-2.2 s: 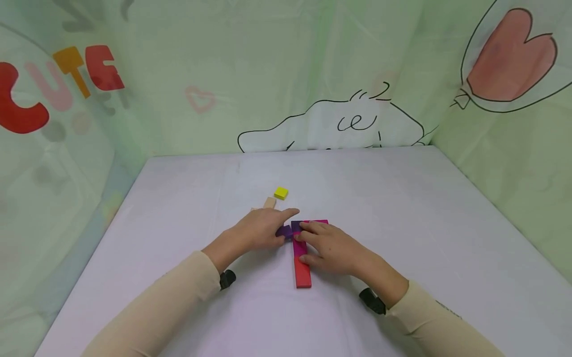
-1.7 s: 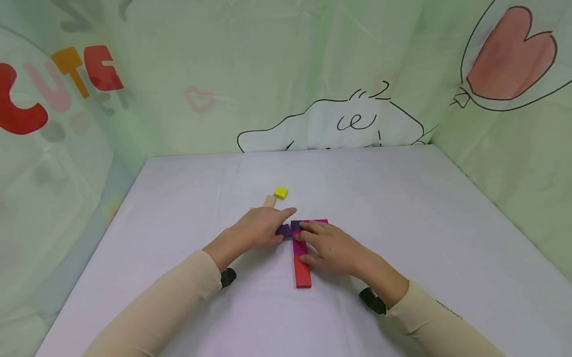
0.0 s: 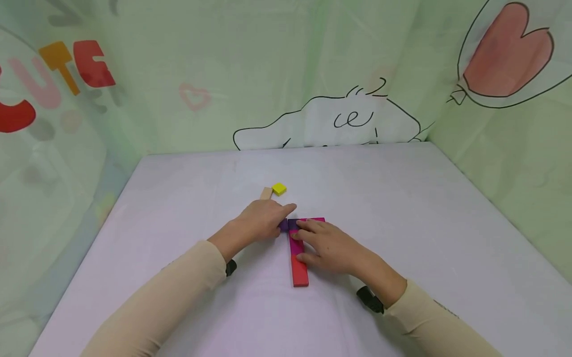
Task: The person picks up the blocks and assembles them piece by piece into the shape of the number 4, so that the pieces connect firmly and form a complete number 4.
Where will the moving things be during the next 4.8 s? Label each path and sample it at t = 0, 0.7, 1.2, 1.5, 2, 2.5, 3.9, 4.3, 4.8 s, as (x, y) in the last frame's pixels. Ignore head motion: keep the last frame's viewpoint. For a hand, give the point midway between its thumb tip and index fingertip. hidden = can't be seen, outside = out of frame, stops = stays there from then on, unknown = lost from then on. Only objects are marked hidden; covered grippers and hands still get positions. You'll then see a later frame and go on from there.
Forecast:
left hand: (300, 219) (298, 220) (297, 221) (295, 224) (293, 226) (293, 227) (272, 207) (266, 213) (266, 217)

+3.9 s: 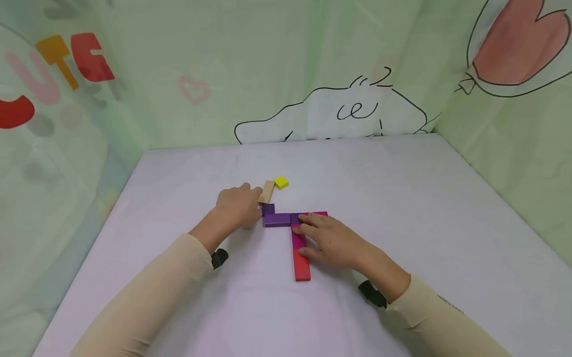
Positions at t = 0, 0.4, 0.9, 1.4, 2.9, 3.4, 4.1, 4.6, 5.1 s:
long plain wooden block: hidden hidden hidden (257, 204) (283, 196) (289, 194) (294, 192) stops
left hand: (273, 202) (268, 208) (268, 212) (268, 210) (297, 196) (303, 195) (307, 192) (309, 194) (308, 197)

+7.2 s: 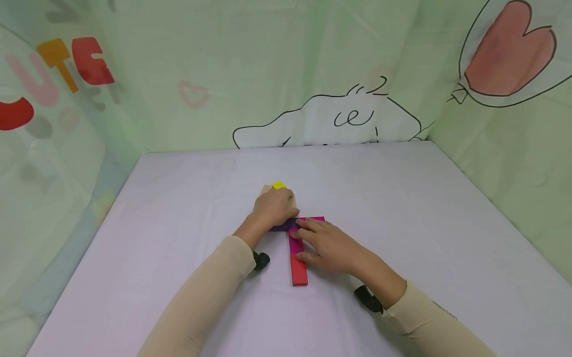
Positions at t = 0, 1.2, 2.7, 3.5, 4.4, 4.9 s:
small purple square block: hidden (269, 214) hidden hidden (256, 212) (256, 214)
left hand: (307, 204) (284, 199) (282, 210) (276, 206) (272, 215) (271, 219)

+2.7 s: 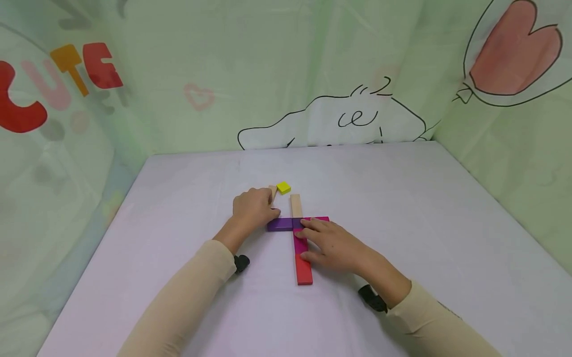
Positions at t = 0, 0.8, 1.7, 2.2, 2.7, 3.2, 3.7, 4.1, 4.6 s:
small purple square block: hidden hidden (261, 212) (261, 214) (261, 217) (263, 221) stops
left hand: (287, 210) (281, 206) (277, 215) (276, 219) (276, 220) (276, 219) (277, 219) (276, 216) (278, 201)

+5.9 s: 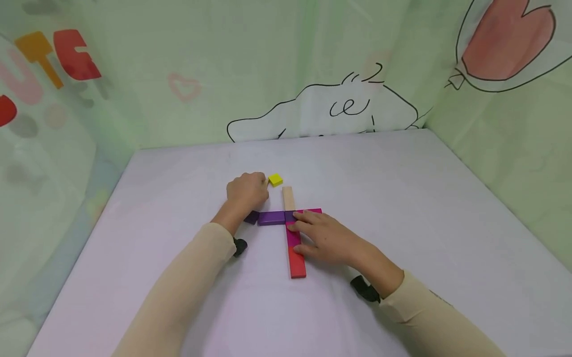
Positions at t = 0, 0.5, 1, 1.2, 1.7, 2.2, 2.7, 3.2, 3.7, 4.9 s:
long plain wooden block: (266, 183) (266, 183) (266, 183) (266, 183) (265, 184) (266, 187) (266, 191) stops

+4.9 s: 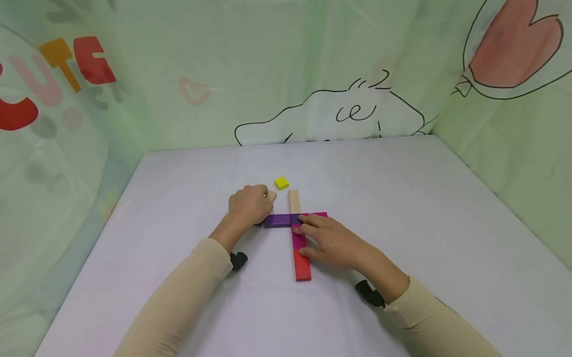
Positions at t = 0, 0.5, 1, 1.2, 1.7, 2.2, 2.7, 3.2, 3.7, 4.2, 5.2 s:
left hand: (280, 198) (282, 194) (285, 188) (287, 185) (290, 179) (294, 176) (292, 176) (300, 180) (299, 183) (297, 185) (294, 180)

